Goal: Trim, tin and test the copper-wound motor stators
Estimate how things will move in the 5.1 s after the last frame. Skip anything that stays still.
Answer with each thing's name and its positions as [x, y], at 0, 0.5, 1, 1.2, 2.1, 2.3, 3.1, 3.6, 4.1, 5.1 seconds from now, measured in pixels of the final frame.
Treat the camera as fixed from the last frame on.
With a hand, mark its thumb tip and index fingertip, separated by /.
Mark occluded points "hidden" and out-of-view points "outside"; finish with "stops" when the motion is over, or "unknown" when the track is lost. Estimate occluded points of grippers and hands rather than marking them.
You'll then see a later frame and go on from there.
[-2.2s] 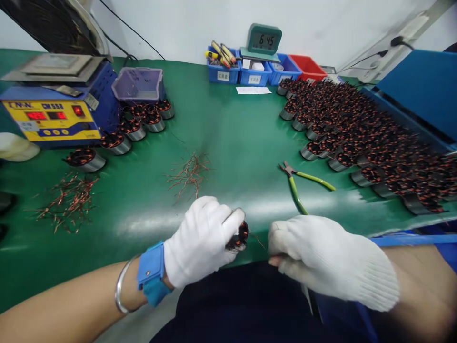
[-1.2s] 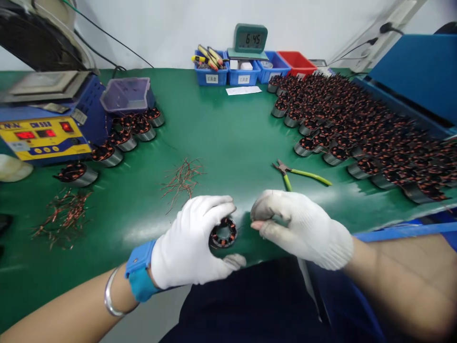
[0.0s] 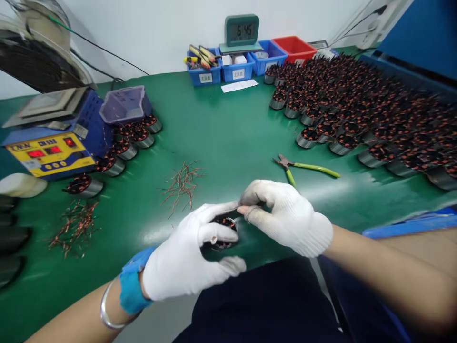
copper-wound motor stator: [224, 232] [222, 234] [224, 231] [221, 228] [214, 227] [220, 229] [217, 223] [225, 223] [229, 226] [238, 225]
left hand: [236, 255]/[236, 242] [245, 269]/[218, 203] [221, 228]/[224, 218] [221, 226]/[218, 216] [222, 229]/[214, 209] [225, 232]/[221, 218] [235, 228]/[216, 190] [240, 233]/[221, 183] [242, 235]/[215, 182] [244, 246]/[240, 215]
right hand: [244, 208]/[245, 208] [243, 209]/[247, 217] [240, 240]/[242, 242] [237, 265]/[236, 265] [258, 212]/[260, 213] [255, 223]/[247, 217] [249, 215]/[252, 210] [245, 209]/[233, 189] [237, 210]/[237, 211] [257, 231]/[257, 234]

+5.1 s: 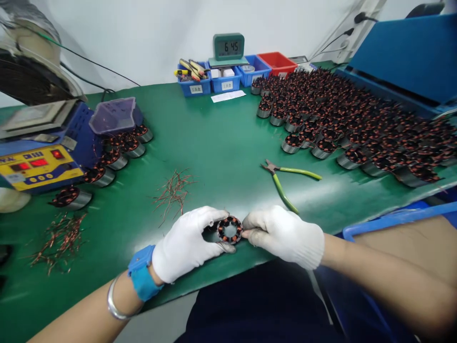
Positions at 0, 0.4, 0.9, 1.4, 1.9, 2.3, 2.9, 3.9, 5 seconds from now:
copper-wound motor stator: [228, 230] [231, 232] [231, 231] [229, 232] [224, 238] [226, 237] [225, 238] [222, 240] [220, 239]
left hand: [234, 250]/[230, 219] [208, 221]/[194, 234] [222, 230]/[210, 243] [244, 252]/[240, 211] [233, 247]/[237, 231] [231, 238]/[234, 237] [232, 240]/[235, 229] [227, 296]/[232, 266] [218, 234]/[228, 230]
right hand: [246, 234]/[247, 237] [251, 234]/[251, 239] [251, 234]/[252, 241] [247, 235]/[251, 241] [256, 236]/[264, 244] [243, 217]/[247, 221] [232, 234]/[242, 246] [233, 234]/[242, 239] [231, 241]/[243, 248]

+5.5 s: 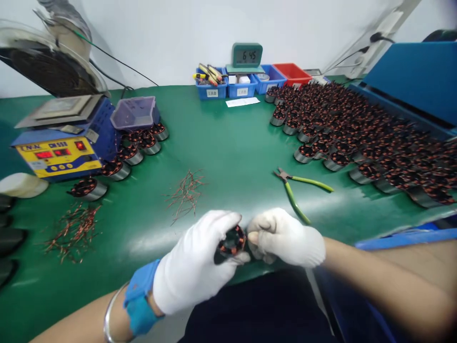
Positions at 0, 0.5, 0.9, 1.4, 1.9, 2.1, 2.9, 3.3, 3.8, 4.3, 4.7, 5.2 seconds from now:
copper-wound motor stator: [231, 242] [227, 236] [216, 234] [213, 230] [214, 226] [214, 227] [214, 228] [207, 236] [270, 164] [289, 143] stops
green-handled wire cutters: [293, 184] [293, 184] [293, 184] [296, 192] [271, 225] [261, 242] [255, 232] [250, 221] [258, 224] [249, 222] [284, 184] [291, 181]
copper-wound motor stator: [151, 145] [151, 145] [151, 145] [151, 145] [151, 145] [151, 145] [151, 145] [151, 145] [151, 145] [145, 144] [140, 143] [165, 183]
left hand: [236, 251]/[242, 223] [238, 241]/[234, 220] [231, 234]/[222, 219] [223, 225]/[222, 232] [225, 219]/[225, 227] [225, 219]/[225, 225] [227, 222]/[225, 227] [191, 198]/[192, 182] [201, 195]/[193, 182] [169, 159]/[155, 148] [161, 141]/[149, 141] [170, 191]/[164, 191]
right hand: [246, 241]/[254, 253] [244, 224]/[242, 228] [294, 209]/[299, 175] [306, 204]/[310, 196] [275, 237]/[259, 212] [263, 265]/[245, 248] [257, 249]/[245, 236] [233, 246]/[231, 208] [266, 172]/[272, 159] [259, 226]/[246, 194] [282, 198]/[272, 172] [201, 232]/[213, 186]

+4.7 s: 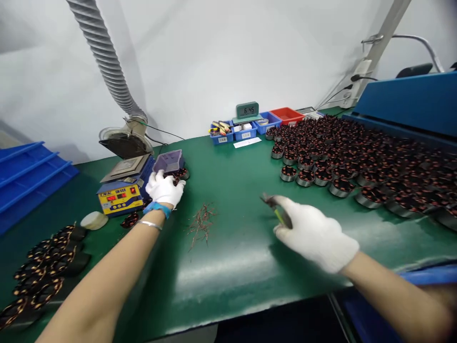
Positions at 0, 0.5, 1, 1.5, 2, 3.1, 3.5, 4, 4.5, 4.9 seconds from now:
green-handled wire cutters: [280, 212] [292, 209] stops
copper-wound motor stator: [170, 185] [184, 215] [240, 263] [242, 263] [236, 268] [240, 261] [241, 268] [237, 267] [236, 262] [238, 263]
left hand: [184, 182]/[176, 183] [187, 222]/[183, 221] [240, 280]/[240, 262] [255, 278]/[234, 223] [236, 279]/[239, 228] [244, 274]/[253, 262] [233, 295]/[230, 293] [246, 275]/[234, 232] [247, 278]/[227, 217] [250, 279]/[225, 215]
right hand: [280, 225]/[271, 201] [212, 259]/[223, 216] [263, 246]/[255, 238] [250, 272]/[246, 249] [247, 241]/[254, 252] [251, 234]/[259, 242] [252, 237]/[259, 245] [263, 221]/[269, 228] [251, 240]/[248, 234] [244, 256]/[243, 252]

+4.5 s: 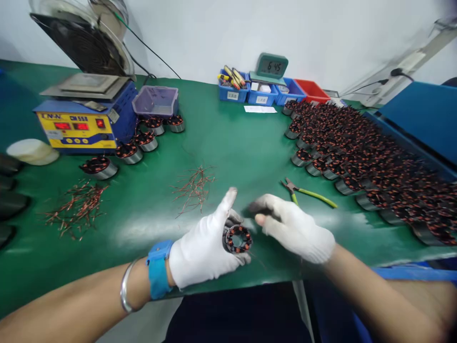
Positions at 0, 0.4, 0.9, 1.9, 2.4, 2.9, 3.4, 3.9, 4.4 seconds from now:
left hand: [244, 255]/[233, 188] [248, 256]/[233, 186] [244, 258]/[244, 191] [242, 254]/[242, 192] [245, 252]/[246, 207] [234, 221]/[229, 211] [238, 233]/[238, 206] [242, 243]/[247, 232] [241, 239]/[246, 237]
right hand: [256, 218]/[251, 211] [246, 233]/[244, 228] [262, 220]/[263, 224] [252, 251]/[245, 234] [259, 244]/[258, 250] [258, 242]/[256, 249] [256, 242]/[256, 247] [272, 236]/[272, 243] [255, 228]/[253, 224]

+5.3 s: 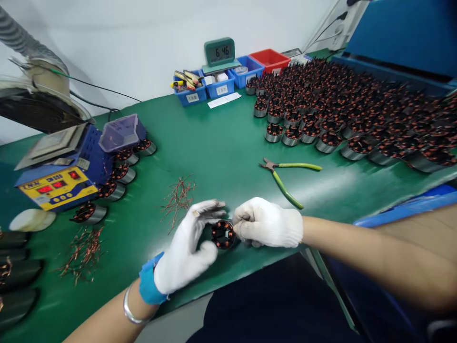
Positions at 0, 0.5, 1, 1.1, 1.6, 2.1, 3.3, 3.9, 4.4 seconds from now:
green-handled wire cutters: [281, 173] [281, 173] [281, 173] [281, 173] [281, 173] [281, 173] [276, 173] [286, 177] [278, 186]
copper-wound motor stator: [224, 234] [222, 229] [224, 249] [224, 244] [224, 248] [219, 251] [210, 238] stops
left hand: [216, 242]/[217, 205] [221, 262]/[219, 218] [201, 219]/[228, 244] [217, 233]/[237, 244] [199, 226]/[225, 239] [225, 265]/[230, 232] [215, 235]/[217, 235] [216, 227]/[218, 233] [219, 237]/[216, 228]
right hand: [239, 233]/[241, 239] [237, 234]/[243, 234] [238, 245]/[247, 244] [237, 243]/[246, 243] [237, 245]/[247, 244] [235, 247]/[240, 249] [275, 200]/[284, 167] [281, 190]/[272, 168] [308, 213]/[286, 161]

